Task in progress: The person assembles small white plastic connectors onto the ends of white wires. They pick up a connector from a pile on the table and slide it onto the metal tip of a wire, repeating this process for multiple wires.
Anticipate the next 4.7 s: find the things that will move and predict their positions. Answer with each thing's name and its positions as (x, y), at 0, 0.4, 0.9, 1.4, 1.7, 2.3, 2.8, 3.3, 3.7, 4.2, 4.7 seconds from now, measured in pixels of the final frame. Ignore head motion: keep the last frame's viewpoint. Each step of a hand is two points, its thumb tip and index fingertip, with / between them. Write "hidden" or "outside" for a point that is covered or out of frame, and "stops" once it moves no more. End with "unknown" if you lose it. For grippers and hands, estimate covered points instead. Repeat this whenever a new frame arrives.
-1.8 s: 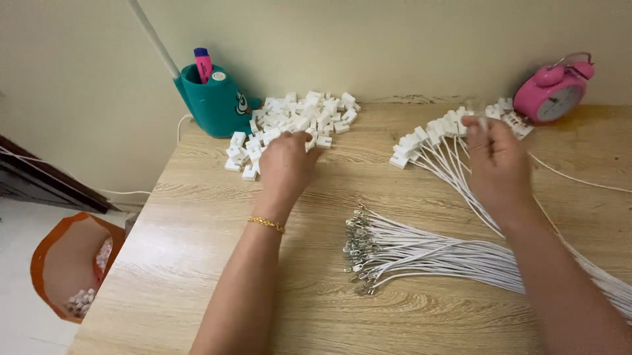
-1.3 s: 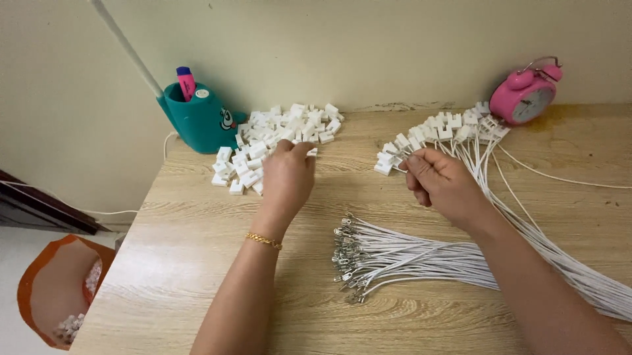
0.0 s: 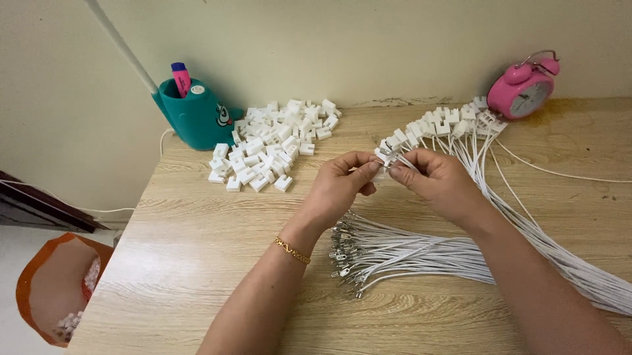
small white plastic connector: hidden hidden hidden (369, 158) (372, 161) (372, 159) (374, 160) (374, 160) (376, 160) (380, 165) (383, 163)
few white wires with metal tips: (404, 162) (409, 163) (414, 159) (411, 150) (418, 154) stops
left hand: (375, 164)/(379, 163) (376, 162)/(378, 162) (379, 164)/(380, 162) (363, 162)/(372, 146) (365, 164)/(375, 146) (366, 154)/(371, 149) (367, 151)/(366, 158) (375, 155)/(368, 155) (379, 156)/(371, 157) (384, 160)/(374, 160) (389, 164)/(379, 156)
right hand: (395, 170)/(396, 171) (396, 167)/(397, 169) (397, 168)/(399, 168) (408, 159)/(407, 166) (407, 166)/(409, 169) (405, 169)/(405, 173) (406, 169)/(407, 169) (404, 171)/(406, 175) (408, 167)/(410, 169) (405, 172)/(406, 174) (402, 169)/(402, 169)

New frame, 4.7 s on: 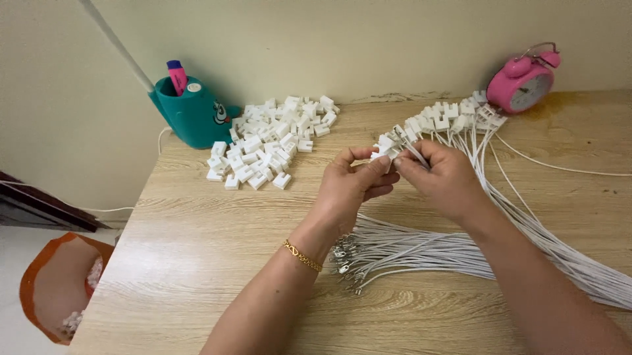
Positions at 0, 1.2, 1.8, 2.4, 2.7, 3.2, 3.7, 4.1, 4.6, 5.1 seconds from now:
small white plastic connector: (281, 180) hidden hidden hidden (364, 160) (364, 151) (371, 154) (373, 155) (377, 161) (379, 163)
few white wires with metal tips: (415, 153) (398, 155) (404, 169) (405, 163) (410, 155) (413, 155) (420, 160) stops
left hand: (387, 160)/(378, 152) (343, 160)/(353, 152) (370, 155)/(372, 160) (375, 161)/(373, 165) (355, 148)/(367, 147) (352, 152)/(362, 137) (367, 156)/(372, 141) (368, 157)/(375, 146) (374, 163)/(379, 152) (378, 164)/(385, 152)
right hand: (401, 165)/(401, 165) (403, 152)/(403, 162) (403, 149)/(401, 158) (388, 171)/(390, 168) (396, 165)/(396, 157) stops

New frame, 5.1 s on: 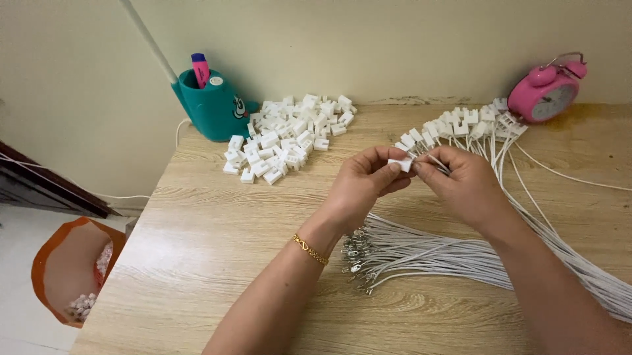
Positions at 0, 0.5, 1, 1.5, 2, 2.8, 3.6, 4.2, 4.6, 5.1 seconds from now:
small white plastic connector: (400, 165) (396, 164) (385, 167) (385, 167) (385, 167) hidden hidden hidden hidden hidden
small white plastic connector: (321, 144) (321, 144) (336, 146) (352, 148) (369, 150) (384, 154) (398, 178) (396, 168) stops
few white wires with metal tips: (436, 163) (432, 164) (473, 125) (432, 158) (417, 143) (439, 169) (438, 170) (441, 174) (435, 180) (434, 180)
left hand: (397, 166)/(404, 154) (393, 167)/(399, 153) (324, 145)/(340, 131) (324, 149)/(328, 148) (365, 150)/(370, 137) (375, 154)/(383, 141) (400, 160)/(411, 154) (389, 156)/(403, 145) stops
right hand: (420, 166)/(416, 166) (419, 167)/(416, 170) (473, 137)/(468, 136) (428, 168)/(434, 158) (417, 154)/(425, 152) (425, 164)/(425, 162) (424, 162)/(428, 166) (426, 168)/(430, 170) (428, 174)/(428, 176) (429, 174)/(430, 176)

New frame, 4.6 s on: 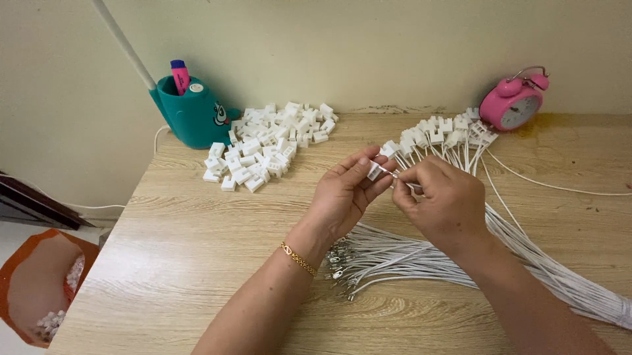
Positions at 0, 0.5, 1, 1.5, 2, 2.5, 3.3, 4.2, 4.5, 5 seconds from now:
small white plastic connector: (375, 172) (378, 171) (381, 176) (386, 176) (388, 178) (392, 172) (361, 180) stops
few white wires with metal tips: (409, 183) (408, 184) (407, 185) (407, 184) (409, 183) (411, 182) (383, 196) (383, 196) (383, 196) hidden
small bunch of white wires with metal tips: hidden hidden hidden hidden hidden hidden hidden (366, 223) (364, 233) (372, 197)
left hand: (366, 160)/(376, 149) (370, 161)/(376, 148) (377, 165)/(380, 152) (381, 166)/(382, 153) (384, 167)/(387, 152) (380, 164)/(382, 155) (315, 144)/(316, 131) (345, 190)/(346, 175) (330, 211)/(332, 192) (339, 209)/(337, 187)
right hand: (404, 178)/(404, 180) (405, 178)/(406, 180) (400, 179)/(404, 184) (400, 180)/(402, 182) (398, 176)/(400, 178) (398, 177)/(402, 177) (417, 174)/(421, 156) (370, 220)/(378, 225) (360, 254)/(374, 251) (373, 212)/(380, 216)

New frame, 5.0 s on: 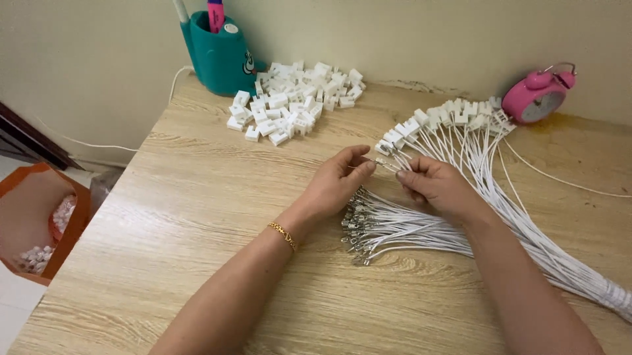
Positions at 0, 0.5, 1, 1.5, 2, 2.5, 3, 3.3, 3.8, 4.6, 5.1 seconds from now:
small white plastic connector: hidden hidden hidden hidden hidden (385, 142) (382, 147) (383, 149) (384, 150) (388, 157) (387, 158)
small bunch of white wires with metal tips: (400, 162) (405, 162) (414, 154) (416, 159) (422, 156) (436, 153) (434, 158) (434, 160) (432, 162) (431, 159) (425, 162)
left hand: (373, 165)/(368, 147) (379, 164)/(378, 162) (334, 125)/(332, 123) (294, 133)/(300, 124) (287, 136)/(294, 126) (381, 140)/(385, 132) (376, 143)/(381, 136) (378, 143)/(386, 138) (381, 146)/(385, 140) (386, 151)/(390, 147) (386, 152)/(391, 149)
right hand: (399, 176)/(404, 182) (399, 175)/(404, 179) (404, 165)/(417, 178) (404, 168)/(416, 179) (410, 168)/(411, 172) (423, 159)/(427, 170) (418, 159)/(421, 166) (419, 159)/(426, 166) (417, 160)/(423, 165) (414, 160)/(420, 162) (413, 165)/(420, 167)

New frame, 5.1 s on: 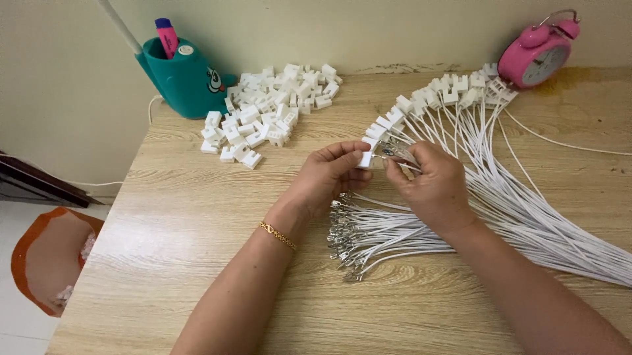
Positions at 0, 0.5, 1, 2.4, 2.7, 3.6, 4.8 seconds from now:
small bunch of white wires with metal tips: (406, 158) (403, 159) (404, 153) (393, 150) (401, 142) (403, 150) (415, 130)
left hand: (361, 154)/(367, 148) (366, 158)/(372, 151) (366, 152)/(371, 143) (370, 146)/(372, 141) (368, 147)/(375, 144) (370, 151)/(371, 142) (315, 144)/(310, 128)
right hand: (393, 163)/(400, 164) (383, 158)/(390, 163) (392, 157)/(393, 161) (389, 159)/(388, 170) (400, 148)/(394, 156) (394, 162)/(397, 167) (409, 140)/(410, 148)

